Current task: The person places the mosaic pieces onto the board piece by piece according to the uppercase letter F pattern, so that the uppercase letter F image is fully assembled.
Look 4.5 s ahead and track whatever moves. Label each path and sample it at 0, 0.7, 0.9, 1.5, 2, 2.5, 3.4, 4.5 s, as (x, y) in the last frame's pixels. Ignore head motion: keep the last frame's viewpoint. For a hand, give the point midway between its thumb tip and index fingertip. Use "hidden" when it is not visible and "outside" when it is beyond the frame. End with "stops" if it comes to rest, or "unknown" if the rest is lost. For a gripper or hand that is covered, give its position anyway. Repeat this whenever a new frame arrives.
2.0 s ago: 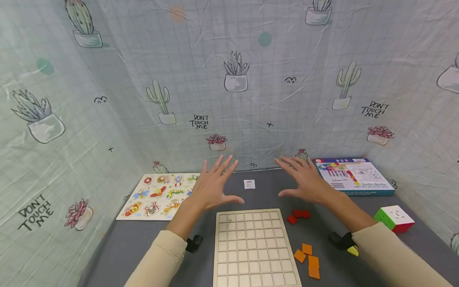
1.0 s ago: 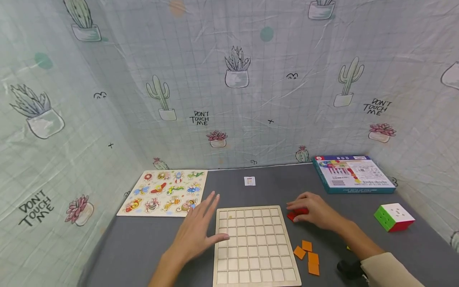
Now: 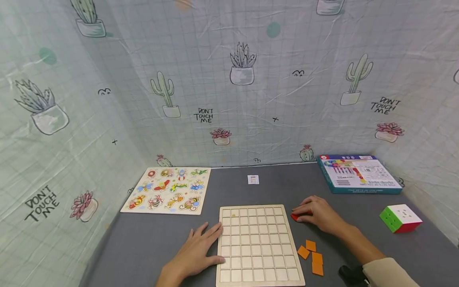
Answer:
red square mosaic tile: (294, 217) (293, 213) (291, 208) (266, 207) (251, 215) (247, 218) stops
right hand: (294, 217) (294, 214) (290, 209) (266, 210) (251, 216) (246, 220) stops

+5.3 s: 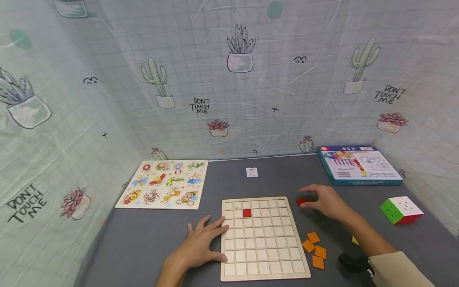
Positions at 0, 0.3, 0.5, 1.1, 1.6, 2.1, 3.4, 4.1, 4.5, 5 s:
red square mosaic tile: (301, 202) (301, 202) (301, 203) (301, 203) (295, 193) (277, 197) (256, 212) stops
right hand: (297, 200) (299, 206) (300, 206) (300, 205) (295, 194) (277, 199) (256, 214) stops

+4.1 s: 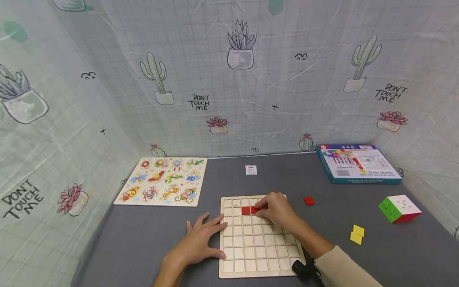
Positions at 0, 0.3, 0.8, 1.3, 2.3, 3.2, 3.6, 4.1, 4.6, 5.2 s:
red square mosaic tile: (309, 201) (309, 201) (309, 201) (309, 201) (308, 201) (302, 191) (290, 196) (268, 207) (264, 209) (264, 209)
right hand: (253, 212) (254, 212) (257, 211) (292, 200) (307, 203) (302, 192) (290, 197) (266, 208) (262, 211) (262, 212)

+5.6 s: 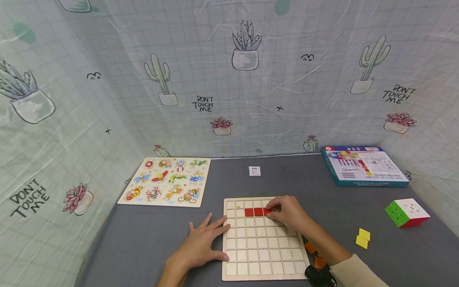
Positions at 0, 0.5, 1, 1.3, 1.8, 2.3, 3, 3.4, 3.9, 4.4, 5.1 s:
orange square mosaic tile: (316, 238) (316, 238) (316, 238) (316, 238) (315, 237) (316, 232) (309, 223) (297, 222) (285, 224) (267, 222) (251, 220)
right hand: (266, 213) (278, 209) (311, 230) (313, 237) (311, 240) (311, 236) (305, 223) (295, 223) (282, 226) (266, 222) (248, 222)

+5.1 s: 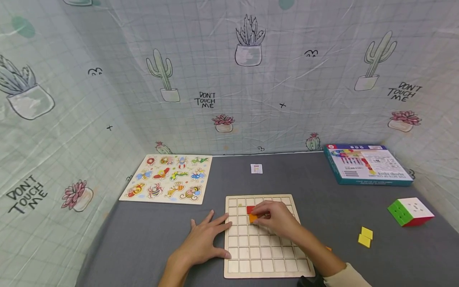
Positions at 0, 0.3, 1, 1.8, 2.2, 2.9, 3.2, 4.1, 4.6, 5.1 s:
orange square mosaic tile: (314, 245) (314, 245) (314, 245) (314, 245) (314, 245) (314, 245) (314, 245) (315, 244) (317, 239) (314, 226)
right hand: (251, 220) (250, 221) (251, 222) (251, 221) (252, 223) (289, 218) (304, 229) (309, 247) (310, 244) (309, 230)

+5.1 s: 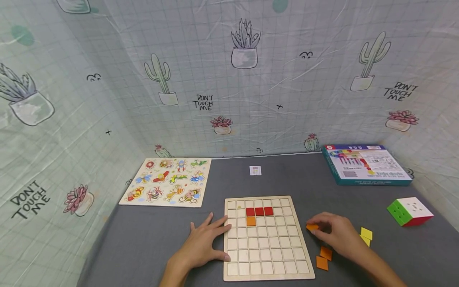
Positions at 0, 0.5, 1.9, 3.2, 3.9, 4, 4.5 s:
orange square mosaic tile: (312, 227) (301, 215) (261, 228) (251, 231) stops
right hand: (307, 231) (299, 217) (260, 229) (250, 235) (251, 236) (254, 235) (295, 230)

